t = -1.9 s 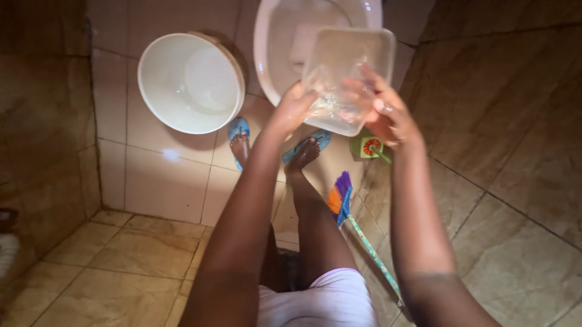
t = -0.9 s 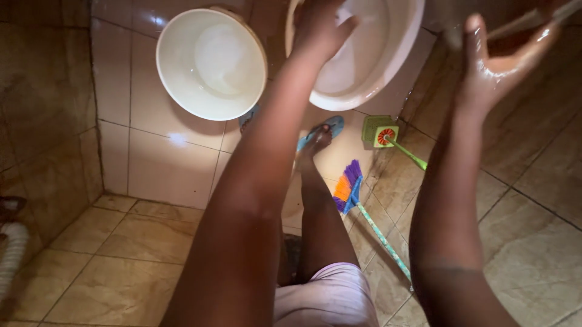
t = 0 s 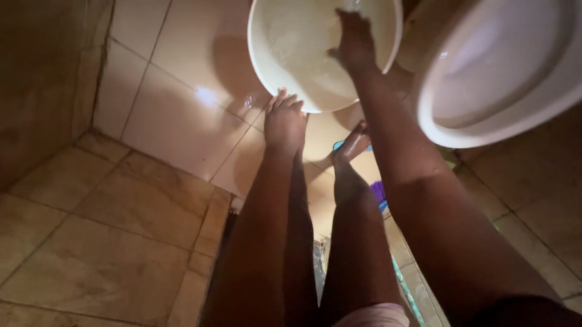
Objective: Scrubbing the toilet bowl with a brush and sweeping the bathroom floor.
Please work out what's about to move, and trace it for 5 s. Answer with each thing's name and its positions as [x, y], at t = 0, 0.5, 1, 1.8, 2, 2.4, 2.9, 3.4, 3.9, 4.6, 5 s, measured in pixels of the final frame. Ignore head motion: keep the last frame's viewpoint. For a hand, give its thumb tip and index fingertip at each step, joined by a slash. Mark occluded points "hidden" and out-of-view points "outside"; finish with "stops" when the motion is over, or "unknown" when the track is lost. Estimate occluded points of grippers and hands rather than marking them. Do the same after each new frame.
clear plastic container: [332, 32] [307, 50] [332, 43] hidden hidden hidden hidden hidden hidden hidden hidden
white plastic bucket: [323, 41] [321, 49] [341, 24] stops
left hand: [305, 114]/[303, 102] [293, 109]/[295, 99] [281, 122]/[281, 109] unknown
right hand: [330, 54]/[341, 10] [323, 66]/[310, 43] [359, 95]/[341, 50] unknown

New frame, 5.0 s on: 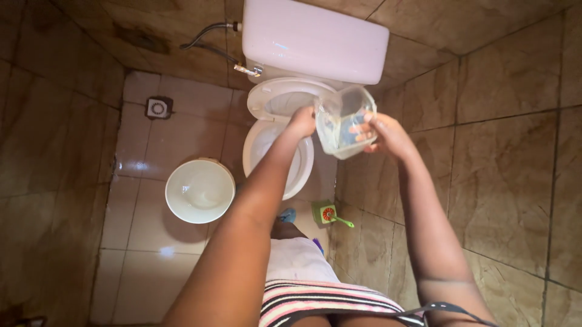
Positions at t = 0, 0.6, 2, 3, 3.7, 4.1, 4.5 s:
clear plastic container: [346, 121] [355, 142] [350, 197] [352, 181] [317, 129] [309, 145] [307, 153]
white toilet seat: [291, 102] [291, 102] [291, 102] [291, 102] [303, 114] [311, 118] [311, 123]
white toilet lid: [291, 95] [291, 95] [291, 95] [291, 95] [304, 106] [312, 112] [312, 118]
chrome flush handle: [246, 70] [246, 70] [246, 70] [246, 70] [261, 90] [268, 92] [270, 97]
left hand: [326, 119]/[324, 115] [321, 120]/[318, 118] [277, 168]/[278, 157] [263, 141]/[260, 129] [269, 106]/[261, 89] [277, 101]/[271, 101] [269, 98]/[274, 105]
right hand: [372, 117]/[361, 117] [375, 153]/[363, 145] [361, 197]/[356, 196] [364, 191]/[365, 177] [331, 134]/[326, 118] [324, 148]/[321, 136] [322, 155]/[320, 146]

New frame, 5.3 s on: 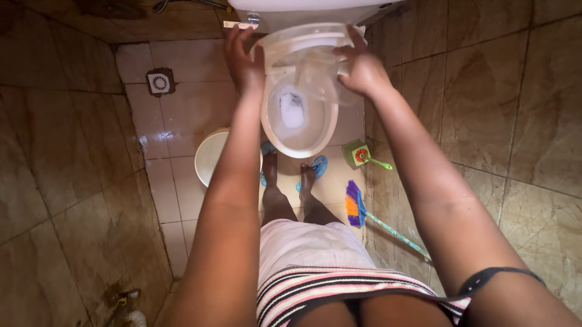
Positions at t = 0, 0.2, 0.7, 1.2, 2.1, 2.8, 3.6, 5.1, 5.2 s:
clear plastic container: [323, 80] [325, 66] [331, 133] [306, 116] [323, 121] [321, 142] [320, 211] [251, 235] [251, 233]
white toilet seat: [305, 47] [302, 47] [292, 40] stops
left hand: [260, 47]/[250, 33] [287, 96]/[275, 82] [314, 164]/[313, 160] [291, 147]/[293, 154] [300, 156]/[303, 162] [305, 176]/[308, 178] [308, 239]/[309, 236] [242, 261]/[246, 262] [245, 259]/[249, 260]
right hand: [342, 77]/[336, 54] [344, 69]/[347, 44] [343, 139]/[339, 130] [409, 229]/[414, 221] [358, 163]/[351, 136] [367, 158]/[359, 134] [339, 221]/[330, 205] [333, 269]/[333, 253] [338, 269]/[341, 253]

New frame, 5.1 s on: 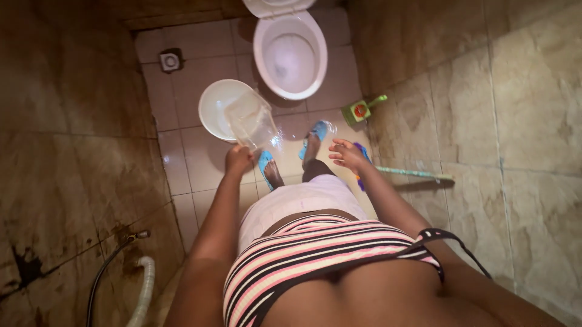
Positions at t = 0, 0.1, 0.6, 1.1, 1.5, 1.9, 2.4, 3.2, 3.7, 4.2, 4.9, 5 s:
clear plastic container: [252, 122] [252, 121] [262, 124] [301, 124] [301, 142] [292, 157] [275, 160] [209, 255] [207, 260] [207, 267] [214, 268] [216, 269]
purple and orange broom: [378, 169] [378, 169] [394, 159] [417, 160] [413, 164] [399, 167] [337, 151] [223, 218] [226, 203] [232, 230] [211, 226] [221, 232]
left hand: [246, 149]/[250, 153] [249, 148]/[253, 152] [261, 151]/[262, 151] [303, 154]/[298, 150] [307, 171]/[301, 167] [300, 187]/[295, 181] [285, 190]/[279, 183] [233, 271]/[228, 266] [233, 273]/[228, 268] [232, 279]/[228, 275] [238, 278]/[235, 275] [239, 277]/[235, 274]
right hand: [333, 148]/[334, 142] [340, 153]/[342, 147] [405, 170]/[412, 160] [463, 178]/[461, 175] [459, 181]/[456, 180] [426, 185]/[421, 187] [393, 185]/[386, 174] [280, 215]/[271, 209] [287, 200]/[279, 197] [288, 210]/[277, 210] [273, 223]/[274, 216] [277, 227]/[278, 224]

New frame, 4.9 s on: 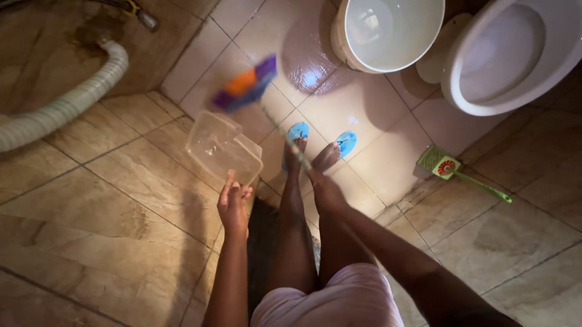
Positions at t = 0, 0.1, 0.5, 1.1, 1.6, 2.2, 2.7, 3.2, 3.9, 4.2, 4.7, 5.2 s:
clear plastic container: [225, 148] [225, 149] [227, 149] [213, 152] [211, 156] [200, 162] [199, 160] [227, 154] [316, 99] [372, 62] [397, 55] [397, 55]
white plastic bucket: [389, 25] [389, 25] [389, 25] [389, 25] [389, 25] [389, 25] [389, 25] [389, 25] [389, 25] [389, 25] [377, 52] [358, 57]
purple and orange broom: [265, 109] [268, 127] [270, 39] [232, 108] [279, 46] [223, 69] [270, 46] [290, 83] [341, 115] [377, 120] [386, 121] [389, 128]
left hand: [237, 185]/[232, 174] [238, 185]/[234, 173] [238, 185]/[235, 173] [231, 187]/[227, 177] [229, 190]/[225, 180] [220, 199]/[215, 189] [220, 194]/[216, 184] [241, 189]/[236, 177] [303, 137]/[301, 126] [346, 96]/[345, 100] [353, 85]/[355, 65] [332, 71]/[332, 58]
right hand: [312, 177]/[315, 169] [312, 184]/[311, 180] [311, 110]/[312, 97] [288, 161]/[283, 149] [286, 143]/[283, 136] [246, 121]/[242, 110] [282, 102]/[281, 101] [322, 161]/[316, 155] [368, 200]/[362, 193] [380, 210]/[375, 202] [375, 211]/[371, 202] [384, 223]/[383, 209]

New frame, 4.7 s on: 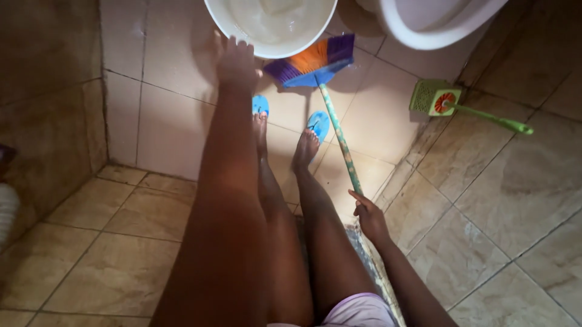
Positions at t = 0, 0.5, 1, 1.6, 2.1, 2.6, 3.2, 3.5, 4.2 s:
clear plastic container: [268, 16] [268, 16] [181, 81] [159, 129] hidden hidden hidden hidden hidden
white plastic bucket: [270, 14] [254, 30] [162, 89] [150, 128] stops
purple and orange broom: [324, 91] [334, 95] [281, 34] [259, 80] outside [332, 44] [362, 120] [372, 69] [374, 99]
left hand: [261, 71]/[250, 46] [233, 65]/[223, 50] [185, 154]/[182, 152] [225, 197]/[212, 186] [185, 188]/[183, 175] [240, 178]/[240, 165] [298, 167]/[299, 154] [309, 164]/[312, 151] [325, 163]/[326, 151]
right hand: [359, 203]/[352, 191] [376, 209]/[369, 194] [319, 131]/[316, 126] [313, 180]/[310, 163] [261, 117]/[257, 92] [334, 146]/[339, 124] [351, 203]/[355, 187] [349, 169]/[351, 157] [338, 203]/[345, 191]

